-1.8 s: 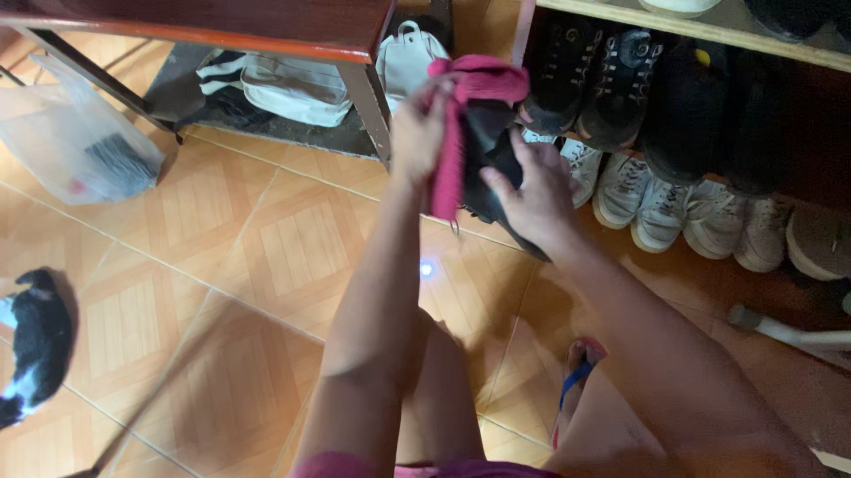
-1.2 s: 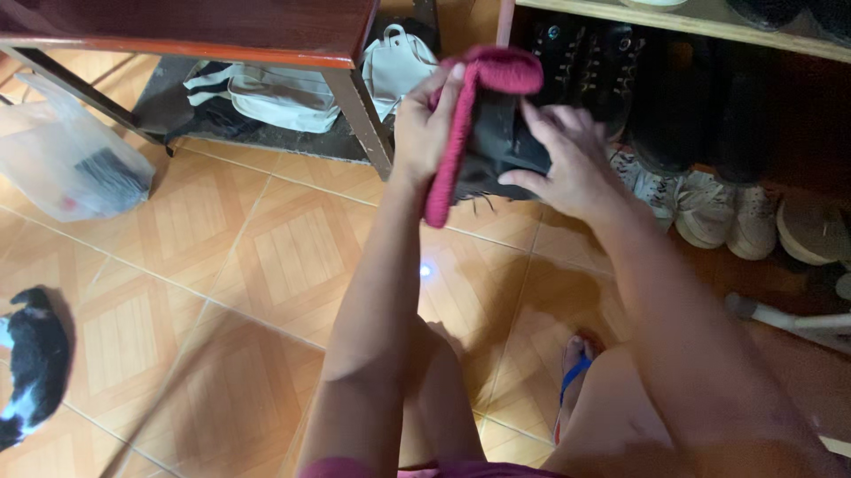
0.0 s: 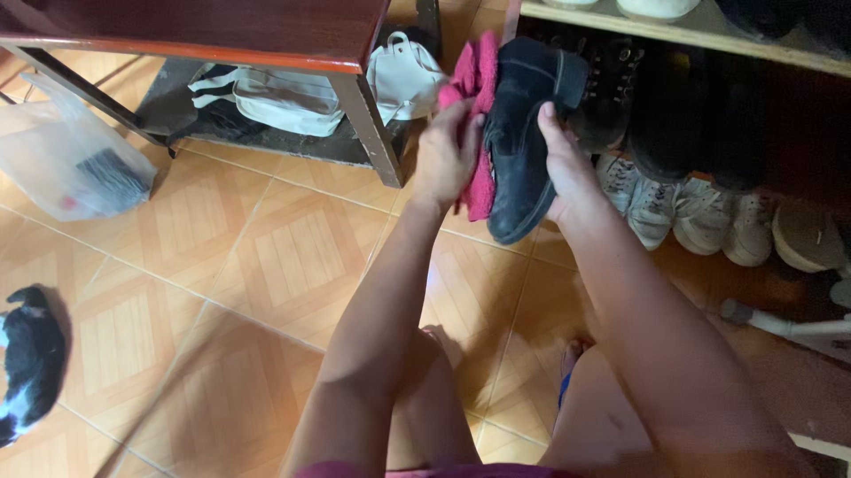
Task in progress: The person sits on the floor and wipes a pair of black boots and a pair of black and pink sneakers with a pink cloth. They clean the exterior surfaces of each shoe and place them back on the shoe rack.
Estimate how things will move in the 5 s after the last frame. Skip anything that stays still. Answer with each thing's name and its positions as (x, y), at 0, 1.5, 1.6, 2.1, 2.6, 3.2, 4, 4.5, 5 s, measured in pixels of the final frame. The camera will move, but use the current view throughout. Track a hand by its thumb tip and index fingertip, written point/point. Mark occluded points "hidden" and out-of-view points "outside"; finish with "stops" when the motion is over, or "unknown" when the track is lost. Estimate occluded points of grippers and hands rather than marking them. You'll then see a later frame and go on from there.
pink cloth: (473, 106) (508, 145) (521, 148) (528, 138) (529, 142) (536, 175) (523, 141) (537, 151) (517, 116)
black lace-up boot: (525, 139) (522, 114) (527, 105) (540, 80) (558, 72) (532, 80) (572, 77) (571, 69) (502, 169)
left hand: (477, 109)/(470, 92) (484, 171)/(495, 144) (495, 181)/(508, 154) (500, 183)/(522, 150) (503, 180)/(523, 149) (507, 206)/(516, 194) (514, 146)/(504, 95) (532, 151)/(537, 99) (510, 116)/(515, 84)
right hand: (545, 101)/(515, 103) (531, 101)/(499, 96) (535, 97)/(501, 93) (541, 92)/(504, 89) (552, 96)/(510, 96) (583, 118)/(528, 124) (546, 144)/(510, 122) (544, 139)/(516, 141) (501, 164)/(482, 159)

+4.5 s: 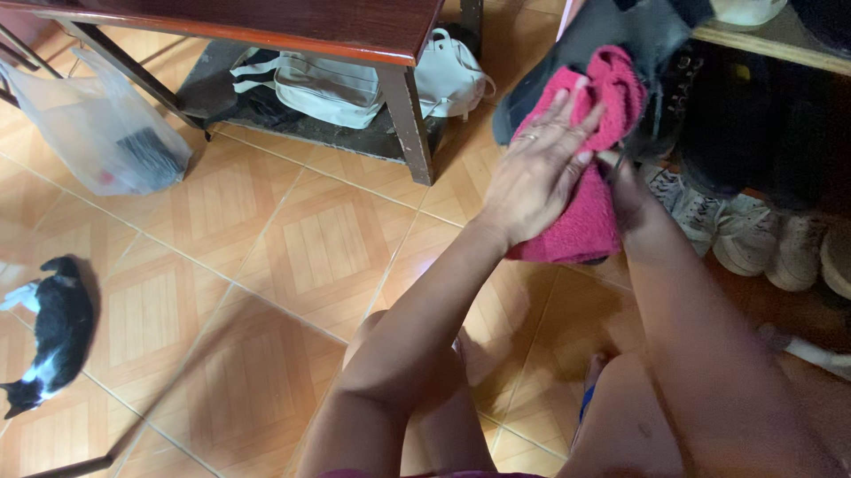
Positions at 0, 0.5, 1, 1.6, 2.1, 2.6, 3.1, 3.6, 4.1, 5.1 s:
pink cloth: (585, 159) (569, 122) (525, 131) (589, 161) (548, 155) (576, 147) (733, 154) (829, 260) outside outside
black lace-up boot: (618, 80) (537, 175) (587, 125) (645, 101) (606, 114) (648, 104) outside outside outside outside
left hand: (579, 159)/(591, 107) (562, 122)/(569, 90) (513, 94)/(499, 62) (598, 187)/(587, 140) (559, 145)/(546, 102) (540, 93)/(540, 86) (709, 88)/(724, 82) outside outside outside
right hand: (583, 148)/(553, 148) (538, 170)/(518, 163) (567, 164)/(550, 132) (590, 160)/(571, 153) (581, 154)/(553, 156) (628, 148)/(615, 153) outside outside outside outside

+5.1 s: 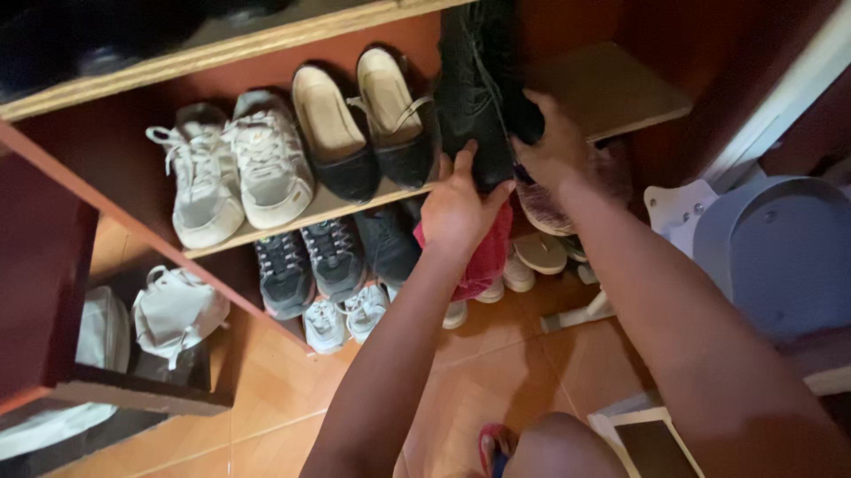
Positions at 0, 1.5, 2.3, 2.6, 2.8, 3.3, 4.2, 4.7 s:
pink cloth: (479, 255) (571, 204) (533, 233) (429, 300) (375, 320) (362, 336) (422, 280) (444, 274)
black lace-up boot: (476, 100) (581, 66) (581, 114) (581, 114) hidden hidden hidden hidden
black lace-up boot: (516, 86) (639, 71) (640, 103) (640, 103) hidden hidden hidden hidden
left hand: (511, 185)/(468, 135) (611, 137)/(586, 91) (548, 194)/(542, 184) (416, 243)/(416, 239) (343, 263)/(345, 262) (332, 291)/(353, 286) (341, 275)/(352, 259) (314, 281)/(316, 275)
right hand: (514, 138)/(531, 90) (632, 112)/(691, 76) (581, 159)/(598, 163) (431, 227)/(414, 236) (366, 267)/(369, 255) (341, 298)/(357, 273) (418, 262)/(416, 254) (450, 247)/(443, 238)

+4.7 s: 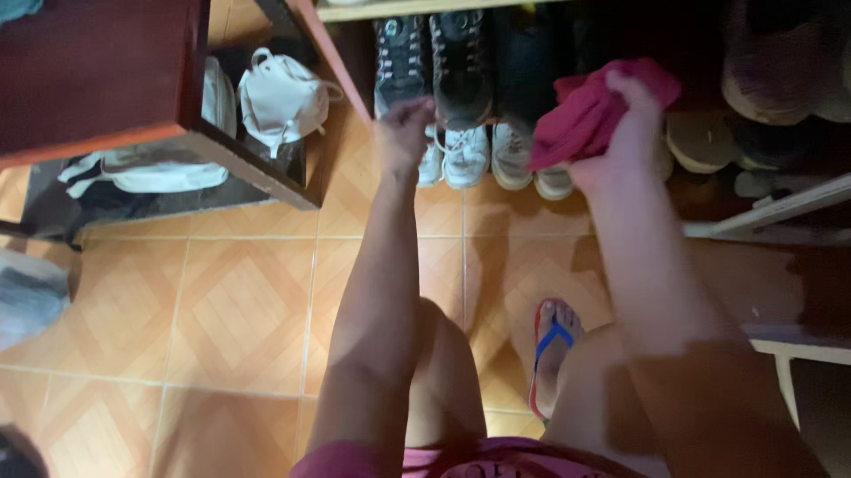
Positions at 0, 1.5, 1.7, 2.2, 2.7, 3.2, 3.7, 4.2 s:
pink cloth: (592, 113) (555, 95) (543, 95) (437, 191) (418, 222) (409, 202) (444, 191) (440, 196)
black and pink sneaker: (460, 66) (460, 84) (454, 84) (409, 208) (362, 247) (360, 243) (370, 173) (389, 167)
black and pink sneaker: (400, 64) (390, 76) (377, 60) (352, 212) (364, 292) (352, 300) stops
left hand: (430, 98)/(431, 95) (450, 47)/(419, 31) (434, 85)/(411, 55) (401, 213)/(376, 200) (365, 246)/(347, 252) (358, 236)/(345, 244) (350, 211)/(359, 198) (351, 212)/(371, 187)
right hand: (619, 74)/(606, 67) (575, 54)/(564, 52) (563, 54)/(549, 54) (423, 174)/(426, 162) (400, 211)/(398, 194) (394, 181)/(393, 173) (437, 150)/(434, 158) (417, 150)/(411, 139)

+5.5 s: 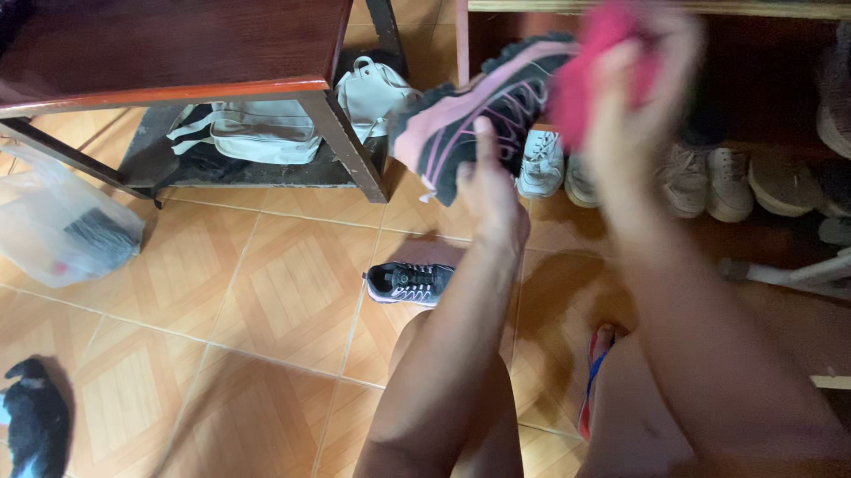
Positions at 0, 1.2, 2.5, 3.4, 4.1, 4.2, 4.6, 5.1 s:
pink cloth: (598, 73) (607, 69) (491, 126) (541, 90) (575, 118) (573, 140) (556, 141) (567, 129)
black and pink sneaker: (479, 117) (485, 109) (475, 122) (458, 88) (504, 93) (509, 99) (497, 139) (517, 147)
left hand: (476, 124)/(492, 137) (438, 130)/(466, 128) (452, 124)/(484, 135) (497, 100)/(498, 147) (543, 135)/(518, 123) (527, 125)/(508, 127) (455, 96)/(466, 101) (452, 107)/(476, 113)
right hand: (613, 46)/(631, 22) (593, 46)/(617, 47) (472, 138)/(494, 126) (528, 89)/(547, 95) (602, 47)/(592, 62) (574, 71)/(562, 75) (520, 105)/(530, 93) (529, 109)/(547, 86)

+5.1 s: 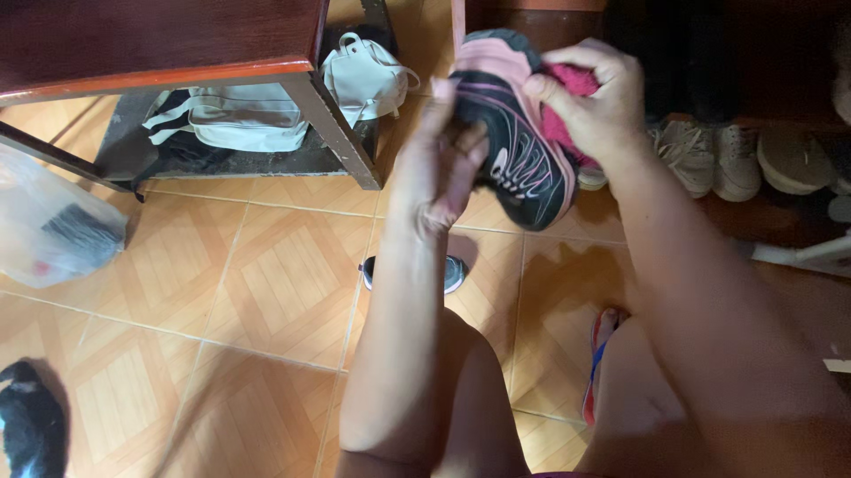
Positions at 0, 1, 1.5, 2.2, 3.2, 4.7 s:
pink cloth: (565, 109) (481, 104) (521, 83) (529, 87) (496, 139) (478, 136)
black and pink sneaker: (512, 130) (500, 157) (515, 135) (478, 108) (436, 84) (476, 177)
left hand: (442, 90)/(467, 95) (461, 124)/(482, 107) (478, 122)/(502, 108) (439, 125)/(467, 97) (396, 111)/(403, 86) (457, 92)/(474, 111)
right hand: (523, 88)/(542, 63) (460, 112)/(475, 99) (518, 64)/(527, 57) (528, 74)/(551, 69) (489, 124)/(512, 110) (460, 151)/(478, 134)

